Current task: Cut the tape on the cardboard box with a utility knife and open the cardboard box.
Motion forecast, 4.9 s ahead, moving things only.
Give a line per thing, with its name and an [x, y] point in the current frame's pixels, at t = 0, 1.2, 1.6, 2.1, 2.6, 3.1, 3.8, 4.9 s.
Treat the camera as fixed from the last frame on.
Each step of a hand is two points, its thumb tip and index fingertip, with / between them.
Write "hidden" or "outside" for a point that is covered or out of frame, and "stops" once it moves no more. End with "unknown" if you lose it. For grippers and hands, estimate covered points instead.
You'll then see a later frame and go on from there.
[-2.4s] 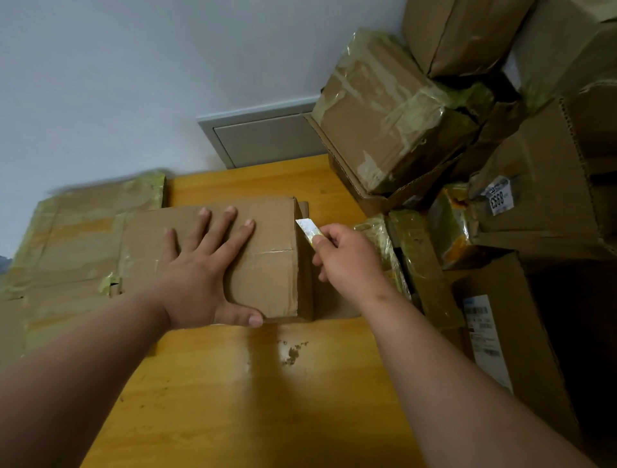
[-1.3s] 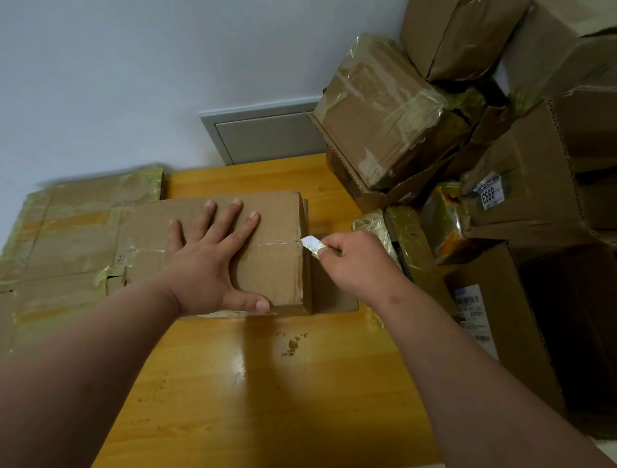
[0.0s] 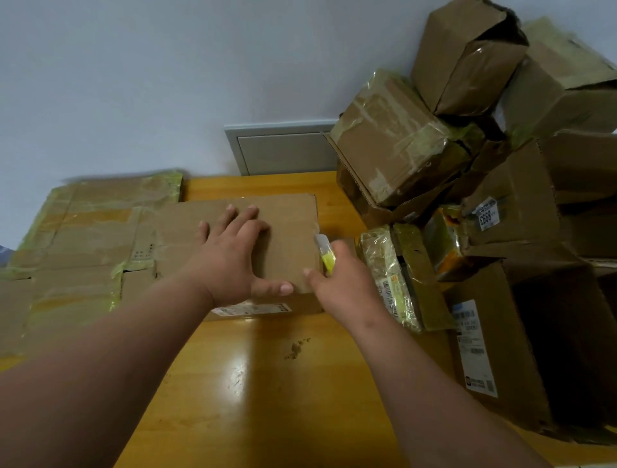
yellow utility knife: [329, 259] [171, 241] [167, 244] [189, 243] [179, 241] [168, 245] [174, 245] [187, 243]
left hand: [292, 288]/[268, 221] [172, 275]/[163, 222] [174, 270]/[161, 219] stops
right hand: [302, 264]/[319, 254] [179, 234]/[166, 235] [175, 239]/[166, 241] [209, 232]/[191, 243] [190, 235]/[181, 240] [188, 235]/[166, 240] [190, 238]/[176, 244] [208, 234]/[194, 243]

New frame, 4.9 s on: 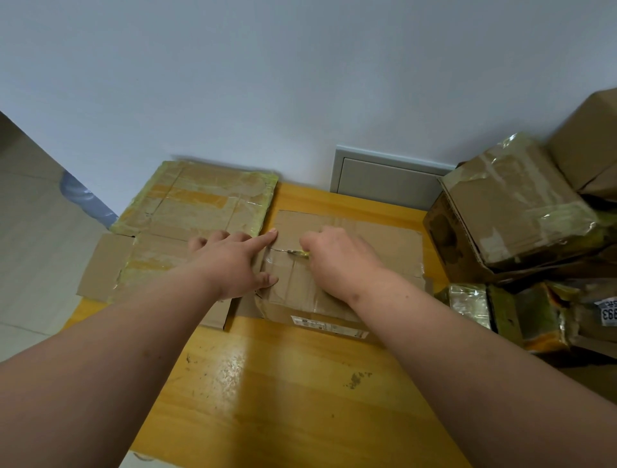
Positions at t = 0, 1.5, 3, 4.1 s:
yellow utility knife: [302, 253] [385, 271] [454, 276] [426, 276]
left hand: [279, 270]/[276, 223] [331, 319]/[320, 250] [336, 303]/[314, 261] [353, 314]/[352, 254]
right hand: [321, 249]/[309, 255] [397, 262]/[384, 267] [450, 275]/[451, 274] [426, 270]/[425, 271]

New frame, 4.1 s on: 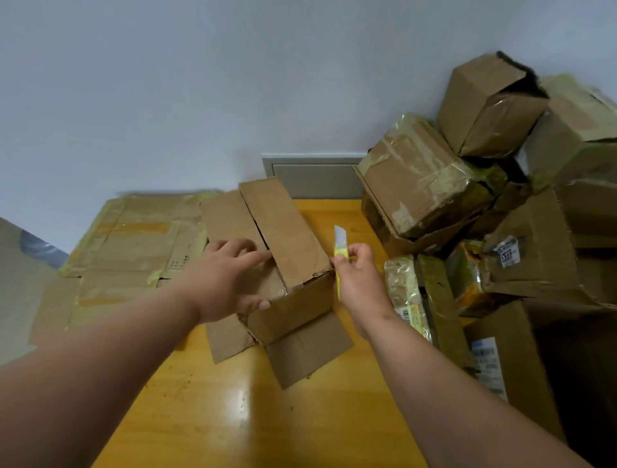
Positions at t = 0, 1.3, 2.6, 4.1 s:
brown cardboard box with white shipping label: [270, 265] [260, 254] [256, 262] [242, 258]
yellow utility knife: [341, 256] [321, 277] [356, 334] [357, 354]
left hand: [274, 304]/[273, 250] [282, 309]/[285, 241] [242, 281]/[247, 262] [235, 312]/[249, 285]
right hand: [341, 251]/[340, 252] [322, 276]/[316, 278] [352, 340]/[361, 311] [334, 208]/[346, 226]

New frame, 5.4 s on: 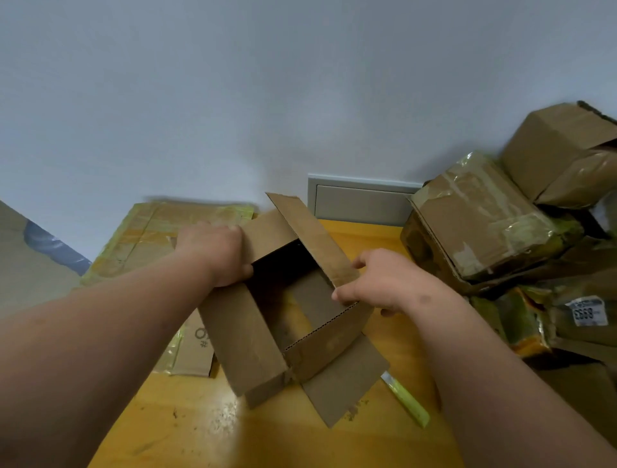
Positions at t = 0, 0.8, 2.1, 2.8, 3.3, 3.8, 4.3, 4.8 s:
brown cardboard box with white shipping label: [287, 299] [300, 267] [265, 315] [280, 334] [276, 338] [280, 336] [279, 337] [272, 342]
left hand: [254, 265]/[234, 239] [232, 159]/[246, 194] [224, 250]/[237, 252] [279, 337]/[264, 292] [277, 343]/[272, 306] [275, 295]/[266, 267] [277, 269]/[269, 245] [262, 330]/[255, 297]
right hand: [329, 294]/[344, 273] [367, 211]/[349, 217] [353, 316]/[349, 313] [320, 347]/[324, 300] [280, 326]/[294, 293] [284, 279]/[296, 254] [290, 277]/[302, 251] [277, 314]/[290, 284]

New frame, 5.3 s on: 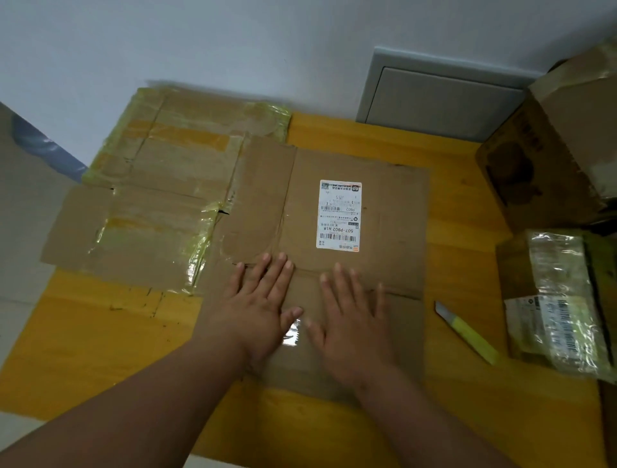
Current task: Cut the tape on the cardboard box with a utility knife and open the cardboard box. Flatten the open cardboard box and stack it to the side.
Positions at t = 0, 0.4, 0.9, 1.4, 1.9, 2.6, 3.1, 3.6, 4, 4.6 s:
brown cardboard box with white shipping label: [318, 270] [319, 280] [336, 294] [327, 260] [180, 156] [179, 180] [171, 178] [194, 173] stops
left hand: [297, 306]/[285, 257] [269, 328]/[206, 284] [235, 331]/[217, 314] [193, 294]/[182, 247] [19, 181]/[14, 146] [151, 242]/[143, 193] [169, 227]/[200, 199] [394, 258]/[408, 197] outside outside
right hand: [310, 313]/[328, 269] [311, 334]/[331, 287] [288, 441]/[325, 326] [303, 403]/[299, 314] [155, 284]/[139, 204] [169, 262]/[202, 205] [242, 262]/[249, 219] [508, 307]/[513, 258] outside outside

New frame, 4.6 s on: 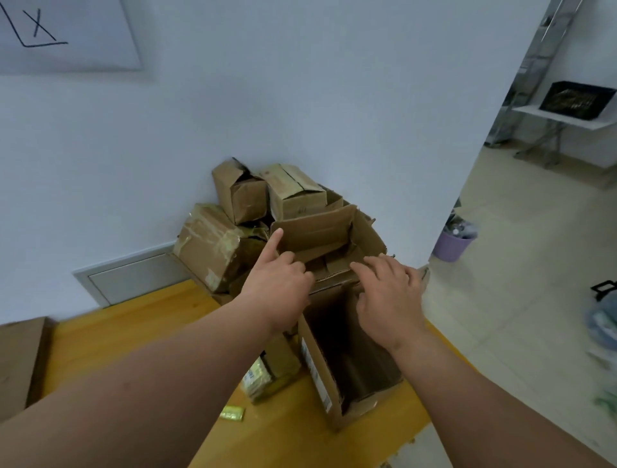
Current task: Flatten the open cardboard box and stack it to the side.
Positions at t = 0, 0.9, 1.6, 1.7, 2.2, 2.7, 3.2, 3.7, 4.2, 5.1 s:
yellow utility knife: [229, 413] [229, 413] [229, 413] [226, 412] [207, 408] [206, 370] [160, 319] [160, 322] [162, 319] [161, 326]
cardboard box with blue lettering: [333, 251] [174, 280] [103, 409] [98, 412] [104, 388] [84, 353] [78, 339] [94, 367] [97, 365] [98, 370]
left hand: [309, 300]/[308, 285] [83, 282]/[63, 308] [78, 435]/[54, 379] [98, 465]/[86, 397] [110, 438]/[100, 380] [46, 349]/[55, 327] [95, 369]/[56, 307] [86, 404]/[77, 322] [92, 404]/[78, 322] [92, 423]/[81, 334]
right hand: [365, 298]/[355, 268] [213, 297]/[249, 245] [158, 386]/[174, 372] [170, 390]/[177, 377] [202, 402]/[208, 385] [201, 372]/[203, 368] [159, 319]/[154, 311] [155, 320]/[150, 314] [157, 316]/[156, 309] [155, 326]/[150, 320]

